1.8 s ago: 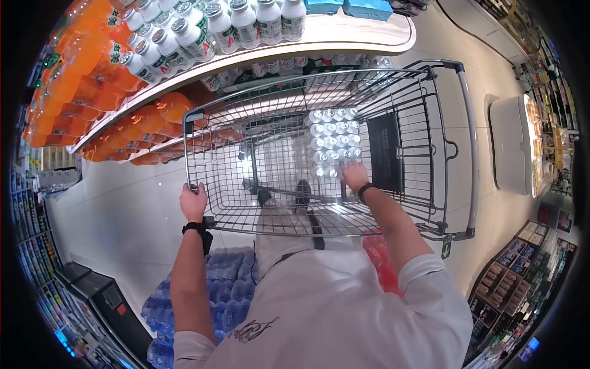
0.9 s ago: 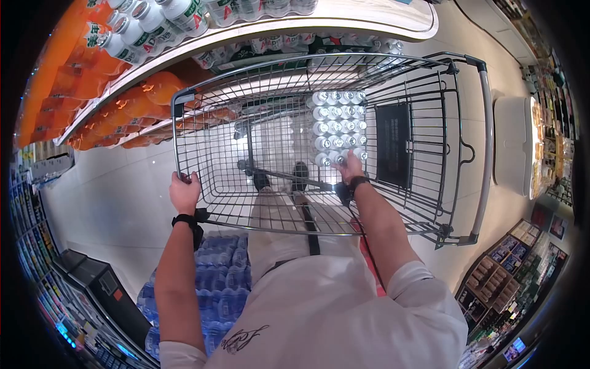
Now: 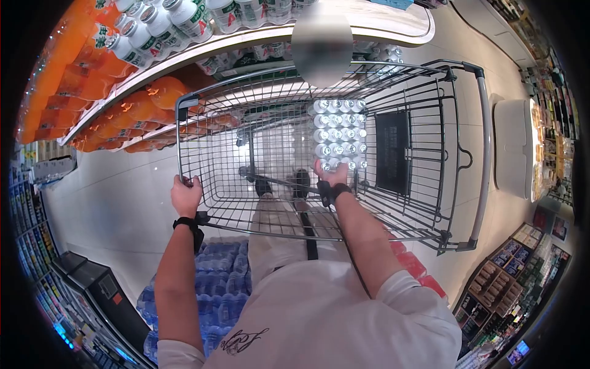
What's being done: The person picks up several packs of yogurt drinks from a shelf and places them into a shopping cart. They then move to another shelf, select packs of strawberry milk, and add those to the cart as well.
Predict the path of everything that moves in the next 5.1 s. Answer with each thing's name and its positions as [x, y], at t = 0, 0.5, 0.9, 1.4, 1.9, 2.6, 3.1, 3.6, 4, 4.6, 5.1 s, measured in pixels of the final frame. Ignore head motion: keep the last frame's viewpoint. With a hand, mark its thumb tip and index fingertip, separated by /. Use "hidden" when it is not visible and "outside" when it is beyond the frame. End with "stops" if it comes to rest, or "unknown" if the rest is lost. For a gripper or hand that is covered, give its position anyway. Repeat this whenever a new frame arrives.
four-pack of white AD yogurt drinks: [258, 11] [258, 11] [258, 11] outside [254, 4] [287, 107] [331, 176] [340, 178] stops
left hand: [195, 178]/[186, 183] [196, 178]/[188, 183] [192, 180]/[185, 181] [190, 181]/[183, 181] [189, 180]/[182, 179] [191, 178]/[183, 177] [186, 184]/[170, 179] [205, 211]/[193, 206] [230, 216]/[226, 213] [229, 208]/[219, 198] [212, 216]/[208, 207]
right hand: [344, 159]/[324, 161] [346, 160]/[326, 164] [341, 67]/[340, 70] outside outside [312, 112]/[320, 107] [334, 191]/[336, 188] [343, 187]/[343, 184] [347, 184]/[346, 183] [321, 111]/[330, 113] outside

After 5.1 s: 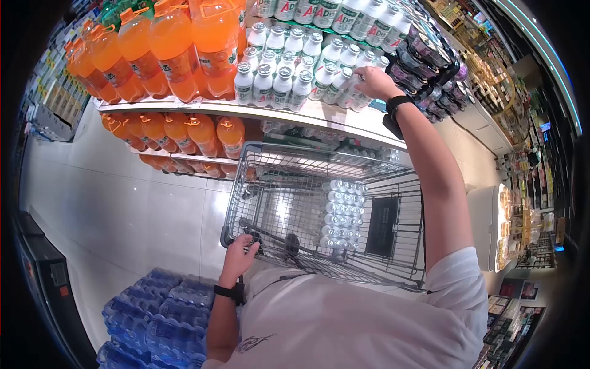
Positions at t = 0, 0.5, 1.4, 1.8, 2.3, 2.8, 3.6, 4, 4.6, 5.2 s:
four-pack of white AD yogurt drinks: [343, 88] [341, 94] [347, 236] [338, 252] stops
left hand: [257, 245]/[250, 238] [254, 242]/[249, 237] [266, 240]/[260, 232] [281, 247]/[273, 241] [276, 252]/[268, 245] [273, 251]/[266, 244] [267, 252]/[263, 247] [236, 210]/[227, 204] [235, 211]/[226, 210] [235, 210]/[228, 211]
right hand: [358, 86]/[359, 76] [355, 92]/[358, 91] [360, 243]/[364, 243] [344, 257]/[346, 256] [340, 258]/[341, 259] [347, 262]/[347, 258] [337, 257]/[337, 257] [366, 226]/[371, 224] [295, 82]/[301, 71] [278, 88]/[286, 86]

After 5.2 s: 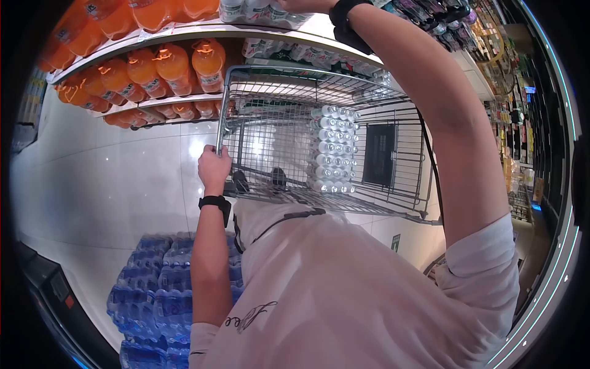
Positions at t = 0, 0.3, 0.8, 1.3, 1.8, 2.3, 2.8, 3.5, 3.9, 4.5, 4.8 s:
four-pack of white AD yogurt drinks: [263, 11] [295, 39] [306, 134] [296, 109] [300, 108] [300, 108] [300, 108] [300, 108] [300, 108] [297, 109] [295, 109]
right hand: outside [319, 21]/[328, 22] [309, 132]/[315, 131] [303, 110]/[300, 107] [322, 117]/[327, 113] [320, 192]/[322, 189] [318, 186]/[315, 186] [333, 183]/[332, 181] [311, 172]/[306, 160] [294, 121]/[289, 118] [288, 128]/[292, 127]

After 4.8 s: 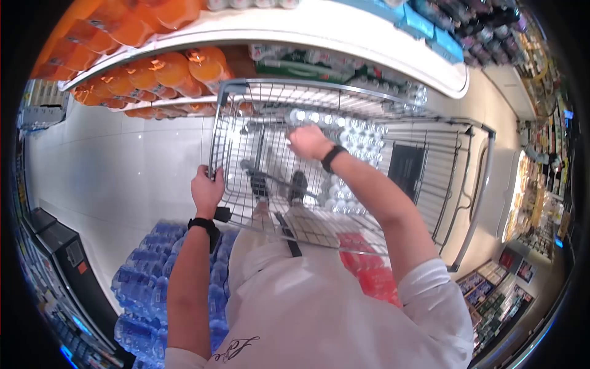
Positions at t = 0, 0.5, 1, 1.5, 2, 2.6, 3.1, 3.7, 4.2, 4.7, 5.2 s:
four-pack of white AD yogurt drinks: hidden outside outside [235, 9] [285, 143] [311, 129] stops
left hand: [220, 169]/[209, 170] [221, 173]/[206, 164] [185, 226]/[183, 222] [208, 217]/[204, 208] [218, 212]/[216, 204] [219, 236]/[214, 229] [230, 232]/[223, 225] [235, 246]/[227, 237] [246, 216]/[239, 205] [220, 229]/[213, 220] [226, 232]/[220, 223]
right hand: [292, 146]/[298, 144] outside outside outside [306, 141]/[312, 140] [317, 130]/[318, 130] [311, 139]/[315, 141] [322, 125]/[321, 131] [376, 61]/[378, 60] outside outside

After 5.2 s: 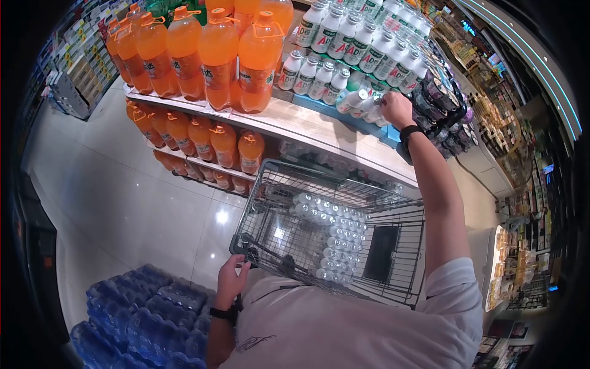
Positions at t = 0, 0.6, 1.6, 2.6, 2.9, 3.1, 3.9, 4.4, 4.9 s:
four-pack of white AD yogurt drinks: [366, 106] [351, 169] [314, 224] stops
four-pack of white AD yogurt drinks: [313, 77] [313, 77] [313, 77] [313, 77] [313, 77] [313, 77] [310, 79] [316, 95] [313, 197]
left hand: [248, 264]/[243, 258] [251, 264]/[245, 259] [246, 278]/[239, 271] [246, 278]/[240, 269] [258, 260]/[252, 251] [272, 248]/[268, 237] [230, 249]/[228, 245] [231, 250]/[229, 246] [245, 252]/[243, 247]
right hand: [383, 104]/[386, 104] [369, 163]/[371, 163] [314, 227]/[314, 225] [320, 221]/[311, 224] [347, 206]/[342, 207] [360, 135]/[359, 139] [321, 71]/[325, 71] [329, 87]/[335, 88] [329, 197]/[333, 197]

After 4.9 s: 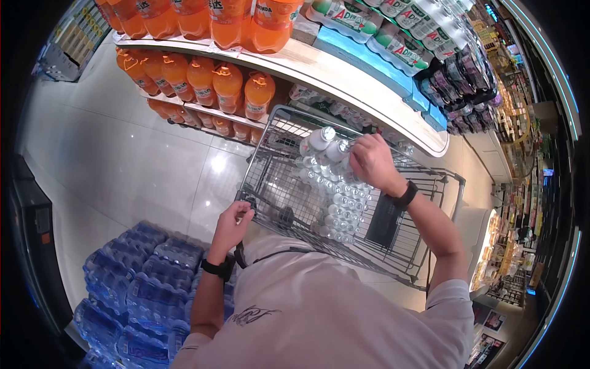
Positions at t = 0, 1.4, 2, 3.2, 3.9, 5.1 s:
four-pack of white AD yogurt drinks: [336, 155] [310, 193] [304, 192] stops
four-pack of white AD yogurt drinks: [437, 25] [437, 25] [437, 25] [437, 25] [436, 28] [408, 144]
left hand: [252, 212]/[249, 206] [253, 241]/[247, 233] [258, 242]/[253, 233] [256, 187]/[245, 171] [253, 172]/[246, 174] [232, 162]/[226, 165]
right hand: [353, 157]/[359, 158] [288, 198]/[292, 203] [314, 190]/[315, 192] [358, 174]/[356, 174] [456, 43]/[466, 23] [425, 153]/[435, 142]

